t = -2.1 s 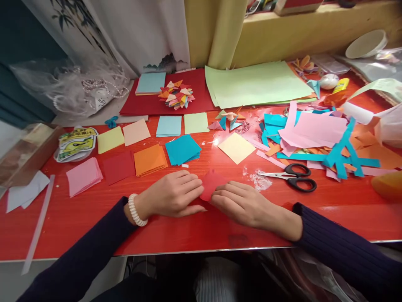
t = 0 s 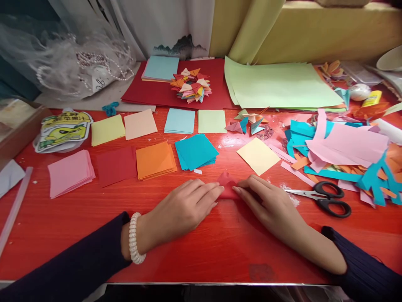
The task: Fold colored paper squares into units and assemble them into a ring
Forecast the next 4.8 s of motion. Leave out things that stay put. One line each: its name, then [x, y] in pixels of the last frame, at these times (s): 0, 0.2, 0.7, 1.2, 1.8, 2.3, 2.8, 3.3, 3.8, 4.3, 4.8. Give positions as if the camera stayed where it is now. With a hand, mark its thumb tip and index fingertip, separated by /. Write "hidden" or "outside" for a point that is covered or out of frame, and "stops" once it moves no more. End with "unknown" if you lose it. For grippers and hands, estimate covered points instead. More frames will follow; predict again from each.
red paper square: [227, 187] [226, 183] [225, 182] [224, 179] [224, 180] [224, 181] [223, 181] [222, 183] [219, 187] [223, 185] [223, 194]
left hand: [213, 204]/[223, 190] [213, 200]/[226, 185] [213, 196]/[221, 185] [212, 194]/[221, 181] [215, 195]/[220, 182] [217, 197]/[222, 184] [211, 206]/[218, 197] [198, 207]/[206, 198] [197, 202]/[201, 199] [185, 204]/[200, 195] [210, 198]/[214, 197]
right hand: [239, 190]/[240, 194] [234, 181]/[239, 186] [247, 208]/[234, 196] [242, 207]/[229, 191] [241, 205]/[228, 191] [241, 206]/[227, 193] [249, 205]/[231, 194] [260, 204]/[242, 192] [222, 210]/[209, 192] [265, 202]/[246, 191] [255, 213]/[244, 201]

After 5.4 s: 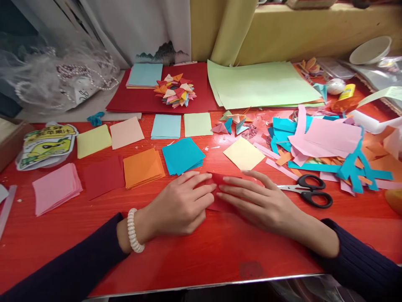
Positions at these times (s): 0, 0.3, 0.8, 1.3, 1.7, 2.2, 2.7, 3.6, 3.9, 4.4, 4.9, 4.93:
red paper square: [219, 191] [220, 196] [213, 186] [216, 184] [215, 184] [212, 182] [212, 181] [216, 184] [216, 184] [214, 184] [217, 185] [217, 186]
left hand: [208, 206]/[215, 197] [216, 217]/[215, 194] [207, 199]/[208, 185] [206, 198]/[211, 186] [205, 199]/[212, 187] [205, 197]/[210, 186] [206, 196]/[211, 186] [209, 210]/[210, 188] [220, 217]/[216, 190] [196, 212]/[200, 197] [198, 209]/[198, 195] [201, 209]/[201, 193]
right hand: [236, 205]/[221, 196] [239, 218]/[224, 208] [225, 185]/[223, 189] [223, 181]/[221, 176] [224, 180]/[222, 171] [227, 210]/[211, 193] [226, 209]/[211, 191] [249, 203]/[230, 192] [244, 201]/[229, 189] [245, 202]/[232, 189] [247, 202]/[237, 190] [247, 201]/[236, 190]

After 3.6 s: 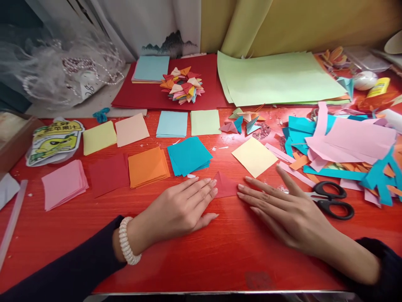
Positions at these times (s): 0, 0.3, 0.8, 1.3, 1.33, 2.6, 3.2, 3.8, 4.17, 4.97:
red paper square: [224, 186] [223, 186] [221, 187] [224, 188] [224, 188] [223, 210] [222, 207] [221, 208] [217, 205] [216, 203]
left hand: [215, 214]/[217, 191] [227, 222]/[223, 194] [202, 216]/[206, 199] [203, 212]/[204, 198] [207, 212]/[208, 195] [210, 215]/[217, 210] [207, 218]/[217, 212] [205, 231]/[213, 222] [205, 232]/[211, 227] [207, 235]/[216, 226]
right hand: [258, 209]/[238, 196] [253, 206]/[238, 193] [254, 207]/[241, 193] [257, 207]/[246, 195] [256, 207]/[245, 194] [251, 230]/[233, 224] [241, 231]/[228, 231] [238, 240]/[226, 240] [231, 218]/[226, 220] [225, 212]/[230, 214]

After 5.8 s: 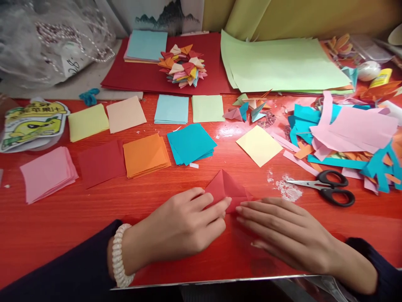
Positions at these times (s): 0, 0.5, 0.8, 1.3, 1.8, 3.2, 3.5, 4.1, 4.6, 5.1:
red paper square: [225, 192] [226, 194] [229, 208] [226, 191] [224, 189] stops
left hand: [216, 222]/[219, 217] [209, 222]/[210, 219] [212, 216]/[219, 212] [207, 207]/[216, 202] [212, 216]/[221, 208] [213, 222]/[224, 211] stops
right hand: [254, 238]/[240, 221] [258, 237]/[243, 224] [269, 211]/[251, 198] [253, 213]/[230, 210] [241, 203]/[232, 205] [244, 215]/[228, 203] [250, 210]/[238, 200] [240, 219]/[224, 208] [239, 216]/[223, 205] [249, 233]/[227, 217]

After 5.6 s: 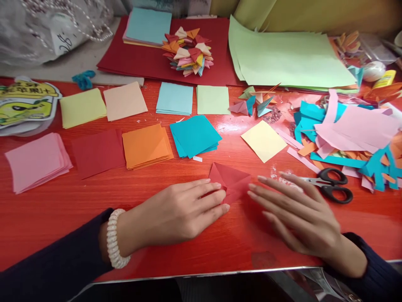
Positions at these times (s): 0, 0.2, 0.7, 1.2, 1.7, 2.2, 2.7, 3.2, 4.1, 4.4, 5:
red paper square: [229, 183] [229, 182] [231, 181] [228, 188] [225, 189] [222, 185] [225, 187] [225, 186] [216, 193] [216, 189] [214, 185]
left hand: [215, 212]/[228, 206] [216, 212]/[228, 205] [213, 214]/[229, 208] [208, 198]/[218, 197] [206, 206]/[218, 198] [206, 209]/[221, 204] [208, 211]/[219, 203] [204, 209]/[217, 203] [211, 207]/[209, 190] [209, 212]/[211, 192] [205, 213]/[209, 202]
right hand: [266, 211]/[246, 201] [250, 216]/[234, 204] [251, 213]/[239, 207] [256, 205]/[239, 199] [234, 202]/[229, 201] [229, 195]/[228, 198] [237, 205]/[231, 191] [258, 201]/[241, 190] [237, 210]/[221, 203] [232, 219]/[219, 201] [223, 195]/[224, 194]

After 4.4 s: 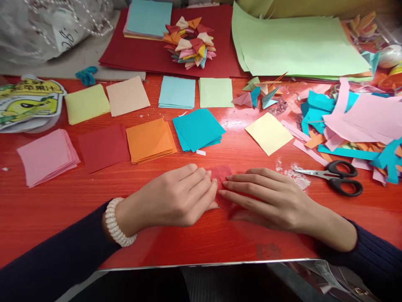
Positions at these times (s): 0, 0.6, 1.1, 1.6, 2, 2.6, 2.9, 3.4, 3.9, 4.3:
red paper square: [220, 182] [218, 178] [218, 178] [220, 180] [221, 178] [222, 174] [224, 171] [226, 170] [225, 165] [225, 164]
left hand: [214, 204]/[215, 184] [209, 205]/[213, 194] [210, 205]/[218, 194] [207, 205]/[219, 194] [210, 202]/[219, 190] [207, 179]/[214, 177] [218, 175]/[216, 175] [217, 172]/[214, 172] [218, 173]/[216, 174] [216, 176]/[218, 174]
right hand: [236, 211]/[223, 193] [228, 188]/[228, 186] [229, 185]/[230, 181] [251, 199]/[237, 190] [236, 198]/[227, 178] [238, 186]/[225, 175] [238, 179]/[230, 176] [237, 176]/[230, 165] [243, 174]/[235, 170] [243, 177]/[229, 174]

